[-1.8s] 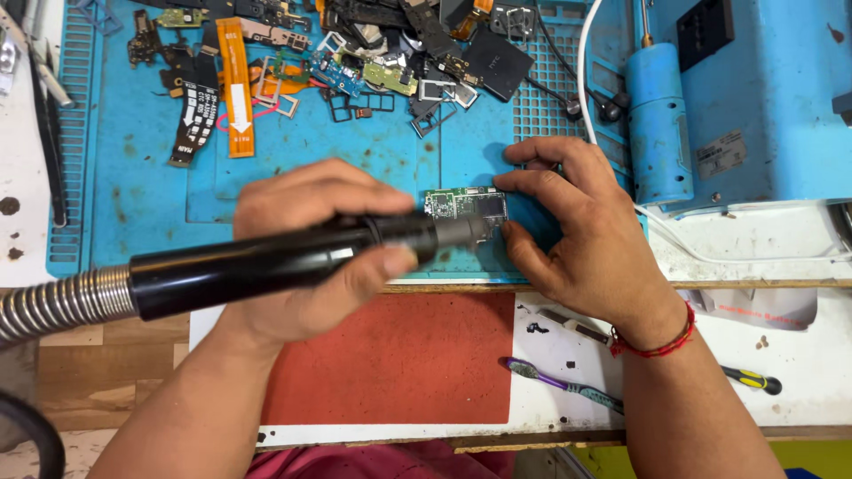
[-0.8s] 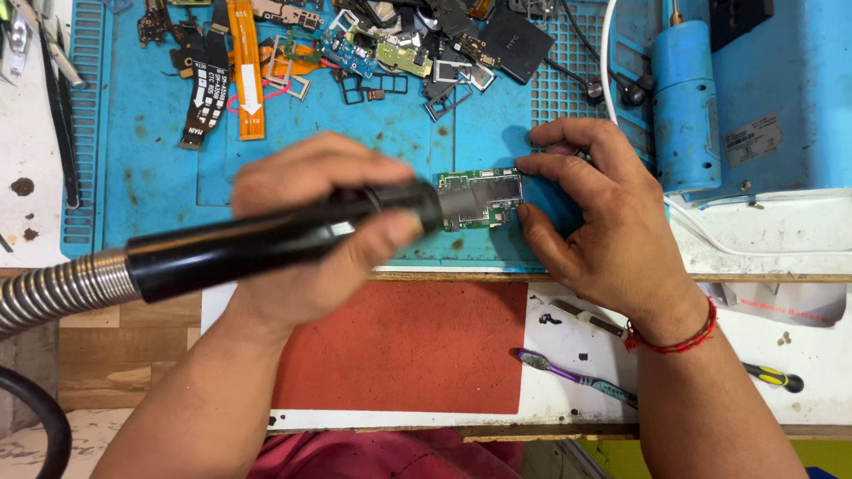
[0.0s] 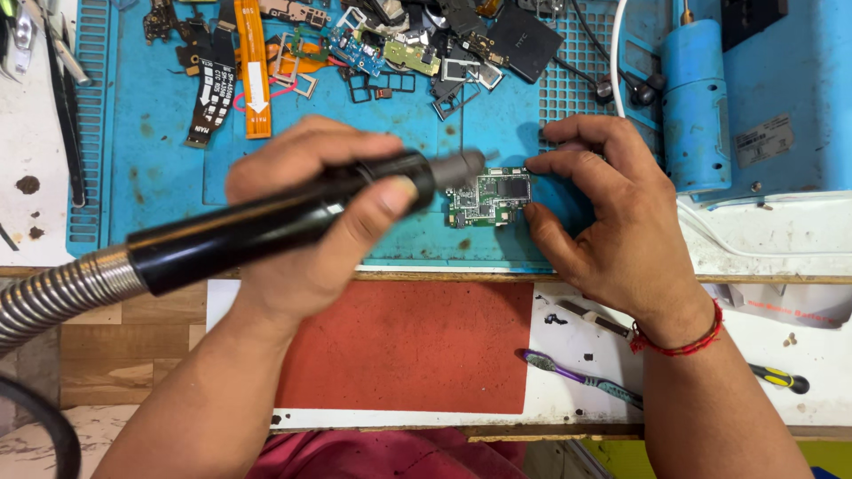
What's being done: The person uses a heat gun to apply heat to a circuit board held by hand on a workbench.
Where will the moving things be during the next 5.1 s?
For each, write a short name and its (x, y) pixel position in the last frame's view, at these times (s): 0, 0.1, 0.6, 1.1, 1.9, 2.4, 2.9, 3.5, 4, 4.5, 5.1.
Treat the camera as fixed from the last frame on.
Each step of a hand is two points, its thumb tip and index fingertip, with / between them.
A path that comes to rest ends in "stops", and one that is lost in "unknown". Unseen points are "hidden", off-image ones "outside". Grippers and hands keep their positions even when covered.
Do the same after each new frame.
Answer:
black heat gun with metal hose: (277, 224) (288, 240) (292, 244) (307, 240) (302, 230) (302, 229) (296, 223) (300, 235) (310, 240) (302, 240) (288, 229)
left hand: (414, 208)/(403, 169) (421, 225)/(412, 182) (423, 230)/(414, 179) (429, 250)/(428, 193) (429, 229)/(430, 186) (431, 211)/(415, 169) (427, 202)/(410, 165) (423, 226)/(417, 182) (427, 230)/(424, 175) (424, 229)/(418, 178) (414, 230)/(412, 193)

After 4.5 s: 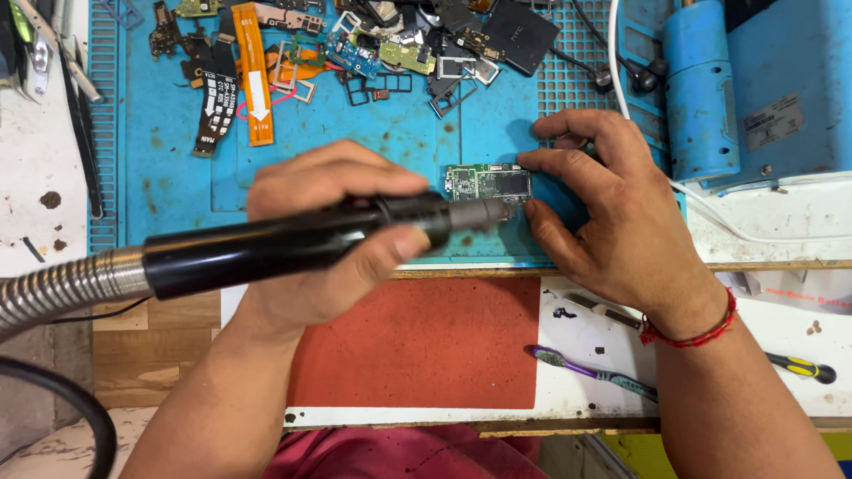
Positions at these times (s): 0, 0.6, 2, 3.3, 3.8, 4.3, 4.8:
black heat gun with metal hose: (296, 243) (281, 233) (300, 248) (274, 222) (286, 231) (297, 240) (301, 248)
left hand: (416, 228)/(409, 177) (404, 229)/(404, 193) (420, 225)/(409, 187) (400, 206)/(393, 168) (418, 224)/(406, 172) (421, 236)/(411, 187) (423, 228)/(410, 175)

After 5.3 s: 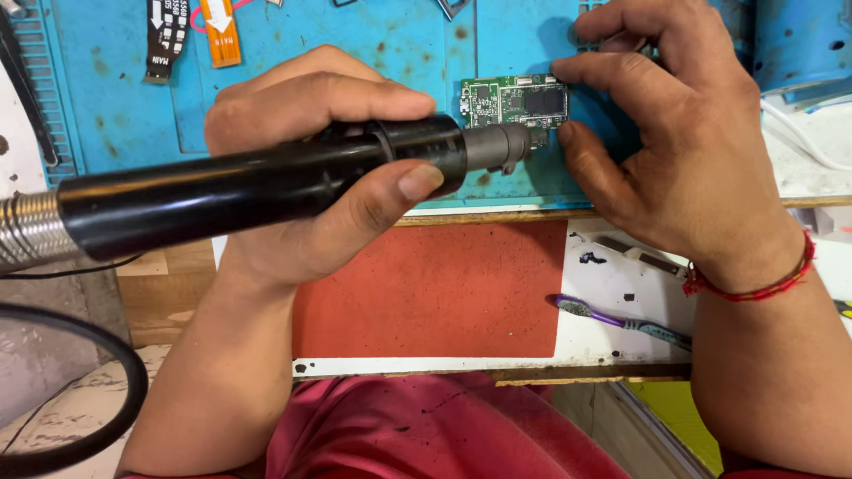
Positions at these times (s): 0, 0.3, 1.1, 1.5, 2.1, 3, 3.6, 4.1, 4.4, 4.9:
black heat gun with metal hose: (264, 186) (241, 173) (230, 146) (274, 196) (248, 167) (253, 162) (279, 184) (261, 164) (246, 159) (252, 177)
small green circuit board: (514, 110) (515, 107) (528, 97) (531, 99) (529, 103) (521, 109) (523, 109) (523, 106) (530, 95) (546, 84)
left hand: (420, 158)/(403, 97) (406, 147)/(395, 91) (415, 141)/(406, 67) (431, 214)/(434, 120) (420, 158)/(414, 76) (419, 127)/(405, 55) (446, 170)/(433, 82) (425, 112)/(401, 43) (404, 120)/(392, 49) (419, 151)/(413, 81)
right hand: (580, 128)/(576, 79) (584, 124)/(578, 77) (588, 121)/(588, 45) (590, 123)/(593, 44) (587, 125)/(588, 49) (584, 128)/(580, 52) (584, 128)/(579, 53) (583, 122)/(585, 51) (589, 117)/(597, 47) (571, 139)/(591, 35)

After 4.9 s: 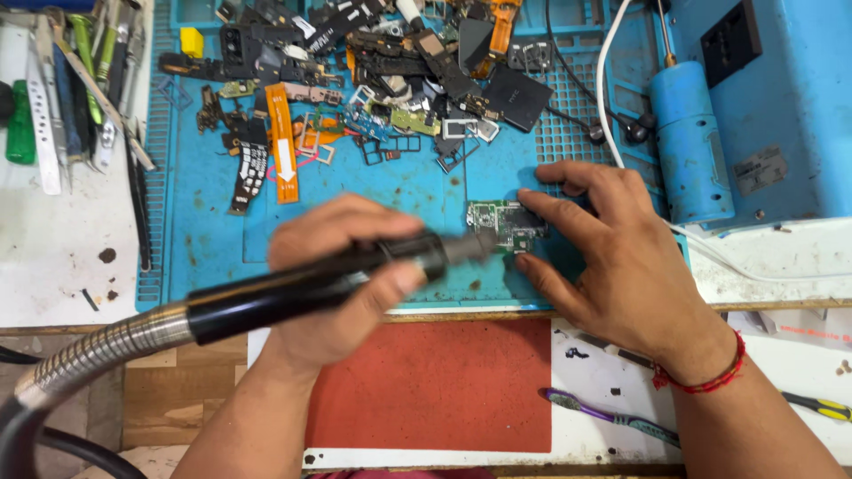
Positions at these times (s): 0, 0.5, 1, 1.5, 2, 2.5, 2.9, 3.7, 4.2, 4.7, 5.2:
black heat gun with metal hose: (314, 287) (313, 298) (319, 303) (322, 308) (312, 301) (308, 289) (306, 286) (323, 296) (318, 288) (307, 285) (302, 281)
small green circuit board: (506, 225) (520, 223) (519, 233) (519, 232) (511, 236) (508, 229) (506, 226) (493, 238) (489, 244) (500, 231) (517, 216)
left hand: (419, 272)/(416, 229) (413, 289)/(413, 240) (422, 281)/(413, 236) (427, 300)/(419, 250) (414, 270)/(403, 228) (412, 259)/(401, 222) (417, 263)/(406, 227) (431, 293)/(427, 239) (425, 271)/(422, 223) (414, 259)/(408, 223) (406, 251)/(398, 224)
right hand: (527, 260)/(531, 197) (536, 260)/(535, 195) (534, 266)/(531, 205) (536, 265)/(531, 205) (532, 268)/(525, 205) (528, 258)/(529, 196) (535, 254)/(537, 195) (535, 250)/(526, 206) (532, 258)/(521, 212) (539, 248)/(539, 207) (539, 249)/(540, 186)

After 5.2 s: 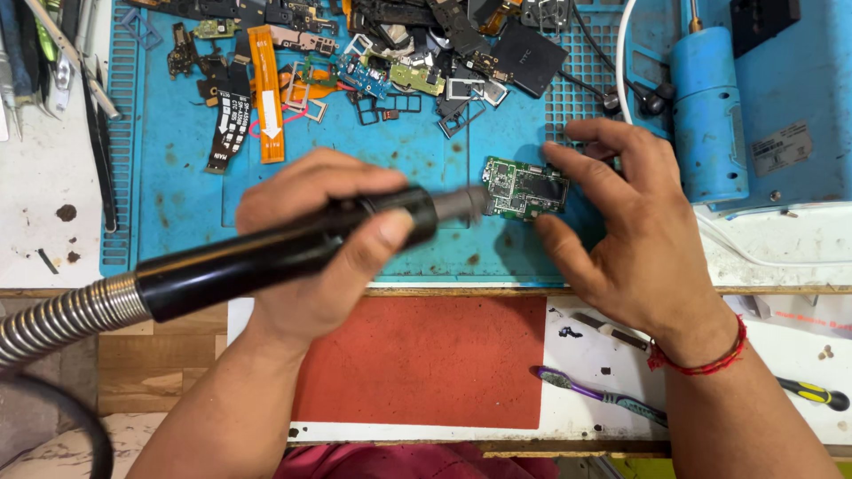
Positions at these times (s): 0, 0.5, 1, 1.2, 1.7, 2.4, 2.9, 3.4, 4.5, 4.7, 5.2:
black heat gun with metal hose: (285, 254) (287, 262) (281, 258) (288, 267) (299, 289) (297, 278) (277, 261) (292, 276) (314, 293) (294, 266) (311, 282)
small green circuit board: (523, 188) (519, 195) (518, 200) (519, 201) (514, 205) (512, 209) (511, 208) (511, 212) (495, 214) stops
left hand: (404, 223)/(394, 192) (407, 234)/(398, 190) (402, 224)/(395, 190) (404, 230)/(394, 191) (433, 281)/(424, 224) (419, 251)/(408, 197) (397, 224)/(383, 178) (415, 249)/(399, 201) (435, 281)/(419, 212) (420, 260)/(410, 199) (429, 270)/(415, 217)
right hand: (544, 223)/(550, 154) (534, 232)/(536, 169) (534, 236)/(532, 172) (535, 237)/(533, 173) (534, 241)/(535, 175) (533, 242)/(531, 175) (532, 245)/(530, 179) (533, 248)/(531, 180) (540, 228)/(531, 180) (538, 231)/(529, 183) (544, 229)/(538, 185)

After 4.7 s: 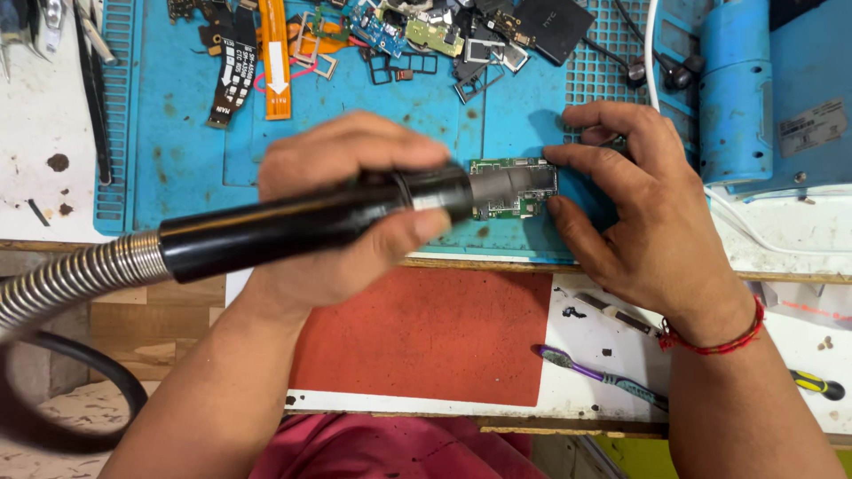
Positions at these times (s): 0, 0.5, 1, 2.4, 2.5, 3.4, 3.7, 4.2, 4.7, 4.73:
black heat gun with metal hose: (314, 224) (330, 242) (320, 233) (314, 230) (314, 233) (303, 221) (314, 232) (313, 244) (313, 240) (308, 233)
small green circuit board: (513, 188) (518, 187) (545, 167) (538, 179) stops
left hand: (446, 224)/(436, 161) (454, 235)/(439, 181) (444, 213)/(424, 165) (439, 212)/(426, 168) (443, 212)/(434, 165) (434, 206)/(425, 161) (439, 214)/(427, 170) (440, 234)/(430, 179) (437, 258)/(444, 192) (433, 237)/(435, 177)
right hand: (557, 207)/(553, 155) (563, 205)/(562, 158) (582, 184)/(587, 140) (561, 216)/(557, 148) (562, 216)/(557, 148) (563, 218)/(562, 150) (567, 217)/(567, 149) (563, 215)/(563, 146) (553, 216)/(562, 148) (552, 218)/(561, 150)

